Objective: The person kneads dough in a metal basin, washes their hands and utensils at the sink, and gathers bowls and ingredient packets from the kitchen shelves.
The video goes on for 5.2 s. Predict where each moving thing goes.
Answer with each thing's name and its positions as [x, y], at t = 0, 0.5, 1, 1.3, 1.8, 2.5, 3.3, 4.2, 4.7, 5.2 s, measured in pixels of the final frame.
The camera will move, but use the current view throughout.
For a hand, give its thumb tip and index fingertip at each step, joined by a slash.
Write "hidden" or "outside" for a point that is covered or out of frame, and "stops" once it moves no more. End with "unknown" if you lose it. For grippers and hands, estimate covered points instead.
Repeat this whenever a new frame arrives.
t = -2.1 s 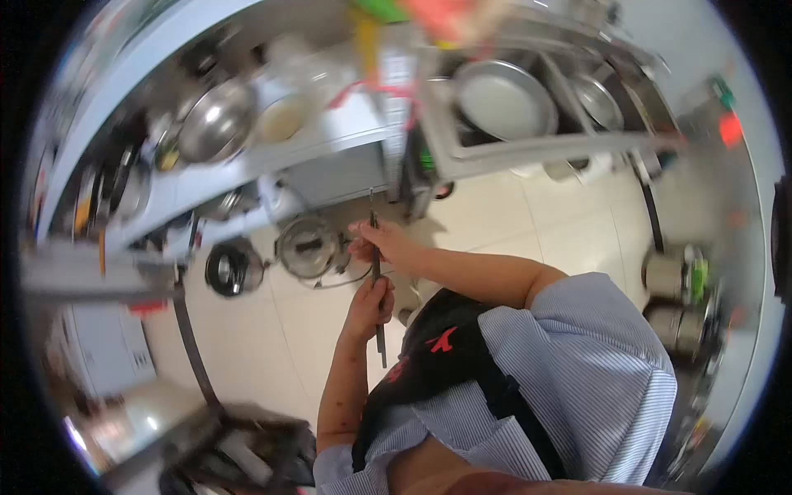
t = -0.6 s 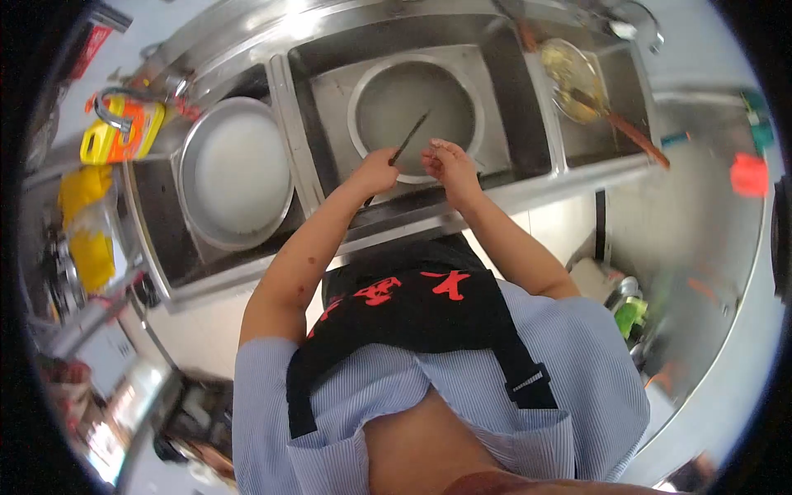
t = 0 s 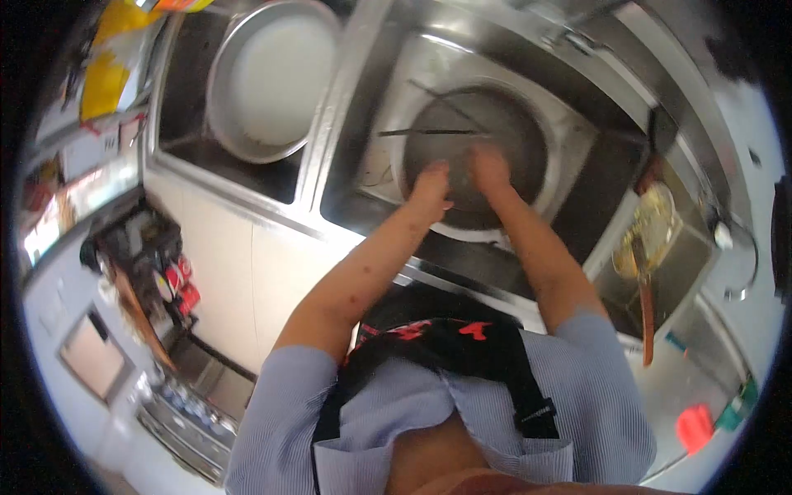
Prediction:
pair of black chopsticks: [436, 120] [436, 120] [436, 120] [436, 120] [436, 120] [448, 203] [463, 206] stops
left hand: [454, 180]/[448, 168] [451, 160]/[473, 163] [445, 145]/[458, 146] [430, 150]/[448, 149] [456, 140]/[464, 148] [443, 128]/[442, 127] [477, 142]/[488, 140] [453, 121]/[457, 133] [430, 132]/[445, 131] [454, 144]/[477, 144]
right hand: [469, 164]/[473, 154] [441, 145]/[446, 147] [448, 158]/[442, 165] [437, 158]/[431, 153] [453, 158]/[450, 147] [464, 185]/[453, 170] [457, 127]/[456, 124] [447, 145]/[444, 131] [445, 132]/[442, 135] [448, 111]/[444, 123]

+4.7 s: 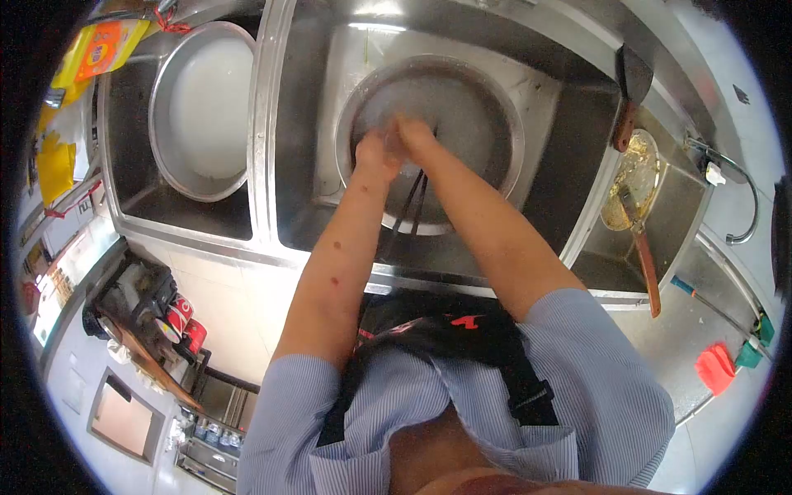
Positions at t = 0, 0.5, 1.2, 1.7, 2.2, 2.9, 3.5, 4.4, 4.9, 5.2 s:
left hand: [376, 126]/[392, 121] [401, 136]/[427, 130] [371, 121]/[392, 119] [404, 121]/[402, 118] [372, 133]/[388, 126] [363, 126]/[384, 120] [413, 147]/[429, 147] [413, 129]/[428, 130] [427, 142]/[445, 138] [414, 134]/[429, 129]
right hand: [393, 121]/[391, 125] [387, 101]/[387, 114] [391, 127]/[385, 130] [380, 139]/[373, 124] [394, 119]/[381, 125] [387, 105]/[380, 115] [386, 121]/[393, 118] [444, 114]/[436, 114] [418, 110]/[422, 107] [418, 125]/[423, 94]

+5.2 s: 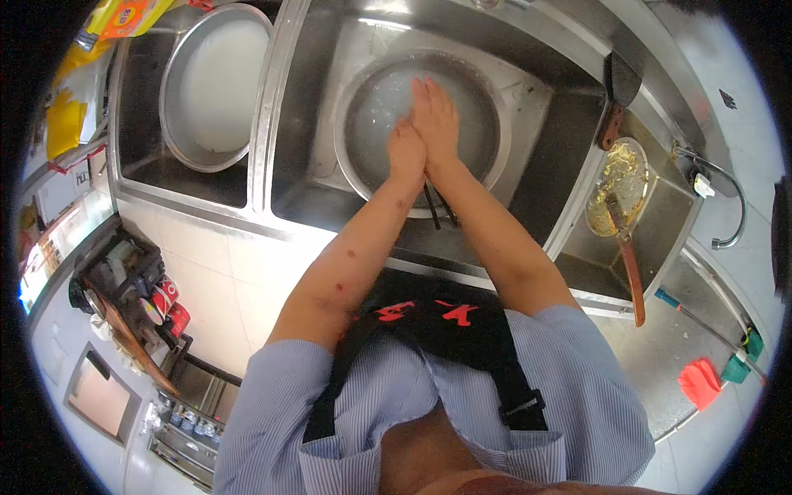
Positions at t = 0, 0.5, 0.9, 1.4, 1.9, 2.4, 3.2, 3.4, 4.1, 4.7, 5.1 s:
left hand: [408, 118]/[422, 116] [408, 110]/[426, 115] [426, 117]/[444, 124] [416, 106]/[421, 122] [404, 121]/[408, 106] [398, 121]/[412, 126] [417, 118]/[439, 117] [391, 118]/[416, 114] [407, 127]/[412, 103] [411, 108]/[420, 113] [424, 102]/[453, 113]
right hand: [412, 111]/[418, 82] [441, 111]/[433, 105] [437, 101]/[434, 100] [414, 141]/[413, 120] [413, 150]/[402, 119] [444, 115]/[442, 104] [403, 102]/[401, 106] [429, 97]/[431, 93] [436, 109]/[427, 110] [439, 104]/[431, 108] [427, 67]/[418, 81]

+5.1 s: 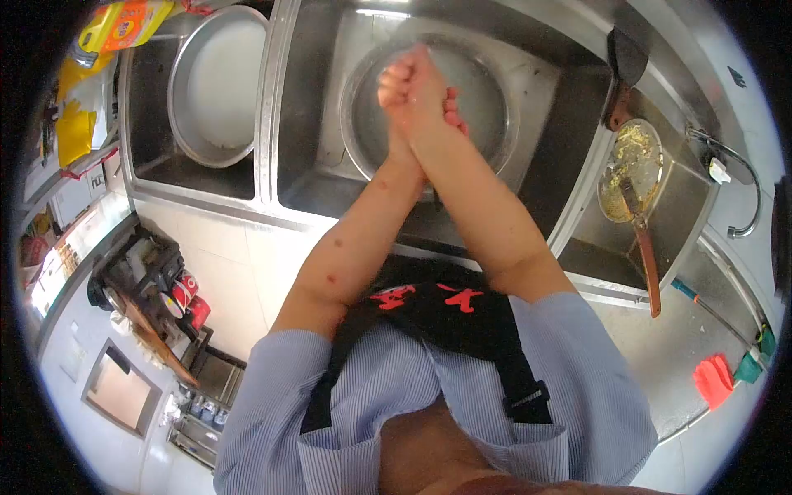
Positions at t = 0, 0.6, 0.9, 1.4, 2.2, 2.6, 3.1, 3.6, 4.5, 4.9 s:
pair of black chopsticks: [434, 196] [434, 196] [434, 196] [420, 146] [412, 148] [417, 155] [416, 155] [412, 162] [415, 156] [413, 151]
left hand: [416, 87]/[446, 97] [387, 108]/[408, 97] [397, 115]/[413, 116] [420, 145]/[428, 147] [409, 166]/[417, 175] [413, 165]/[415, 172] [413, 158]/[416, 167] [408, 165]/[415, 171] [415, 160]/[414, 170] [415, 157]/[411, 163]
right hand: [418, 52]/[408, 67] [390, 111]/[381, 83] [383, 141]/[374, 106] [411, 103]/[408, 106] [430, 97]/[421, 97] [440, 90]/[430, 90] [440, 96]/[436, 99] [443, 96]/[432, 99] [430, 99]/[425, 103] [438, 80]/[429, 79]

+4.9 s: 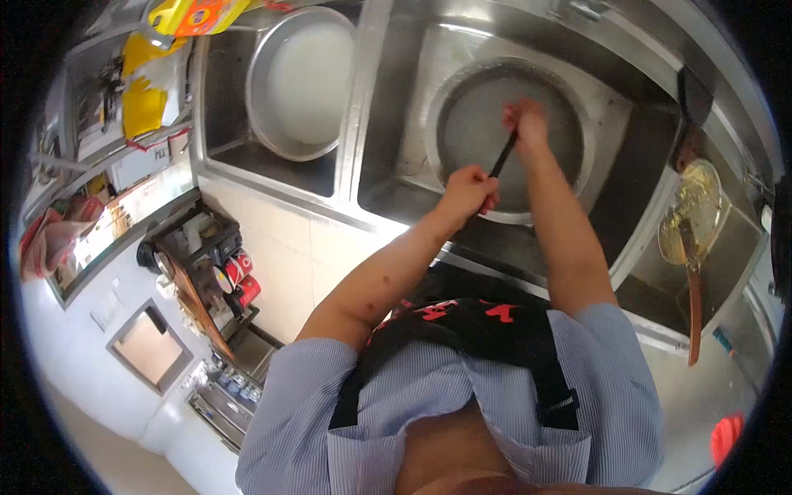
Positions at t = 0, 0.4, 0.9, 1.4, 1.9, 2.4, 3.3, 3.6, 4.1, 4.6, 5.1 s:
pair of black chopsticks: [494, 173] [481, 176] [483, 196] [470, 183] [398, 241] [447, 244] [193, 326] [184, 284] [122, 275] [77, 251] [34, 207]
left hand: [494, 179]/[490, 184] [485, 164]/[490, 167] [477, 207]/[481, 217] [456, 210]/[472, 209] [396, 242]/[413, 237] [382, 244]/[384, 212] [230, 305]/[237, 292] [209, 292]/[211, 284] [188, 286]/[189, 282] [155, 251]/[155, 247] [144, 219]/[145, 217]
right hand: [520, 103]/[511, 101] [514, 125]/[508, 131] [533, 117]/[518, 118] [480, 151]/[467, 131] [458, 138]/[436, 137] [524, 212]/[513, 203] [193, 314]/[192, 309] [177, 294]/[177, 291] [125, 270]/[125, 269] [73, 238]/[72, 235] unknown

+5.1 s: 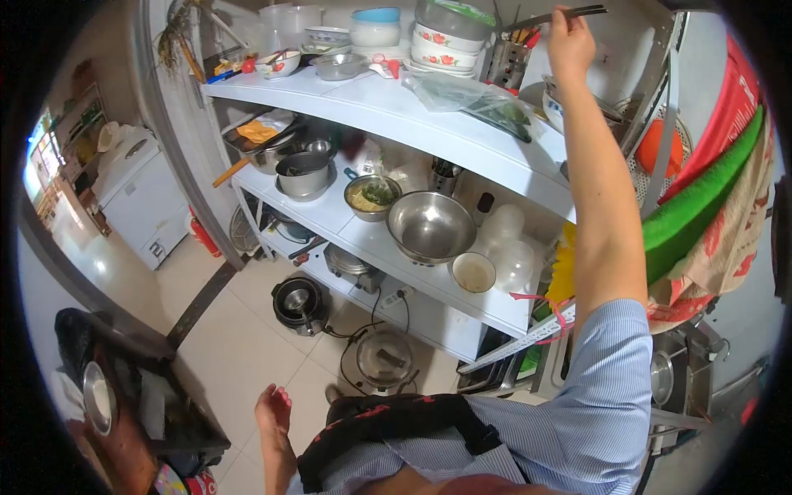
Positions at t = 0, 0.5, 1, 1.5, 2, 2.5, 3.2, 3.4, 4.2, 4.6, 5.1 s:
stainless steel mixing bowl: [432, 226] [432, 226] [432, 226] [432, 226] [432, 226] [432, 226] [489, 319] [490, 343] [483, 351] [465, 336] [404, 255]
large white bowl with food residue: hidden hidden hidden hidden hidden hidden [425, 234] [425, 234] [430, 238] [393, 244] [285, 267]
left hand: [269, 386]/[275, 384] [242, 328]/[247, 327] [239, 335]/[246, 335] [263, 302]/[268, 305] [280, 287]/[285, 290] [275, 296]/[281, 299] [353, 278]/[358, 281] [394, 265]/[397, 267] [413, 253]/[417, 255] [371, 262]/[379, 262] [269, 295]/[278, 286]
right hand: [555, 11]/[556, 10] [503, 0]/[509, 1] [448, 15]/[455, 17] [416, 11]/[425, 16] [413, 258]/[416, 266] [443, 251]/[440, 255] [517, 357]/[512, 357] [514, 384]/[508, 386] [506, 394]/[506, 391] [493, 372]/[493, 369] [424, 280]/[423, 284]

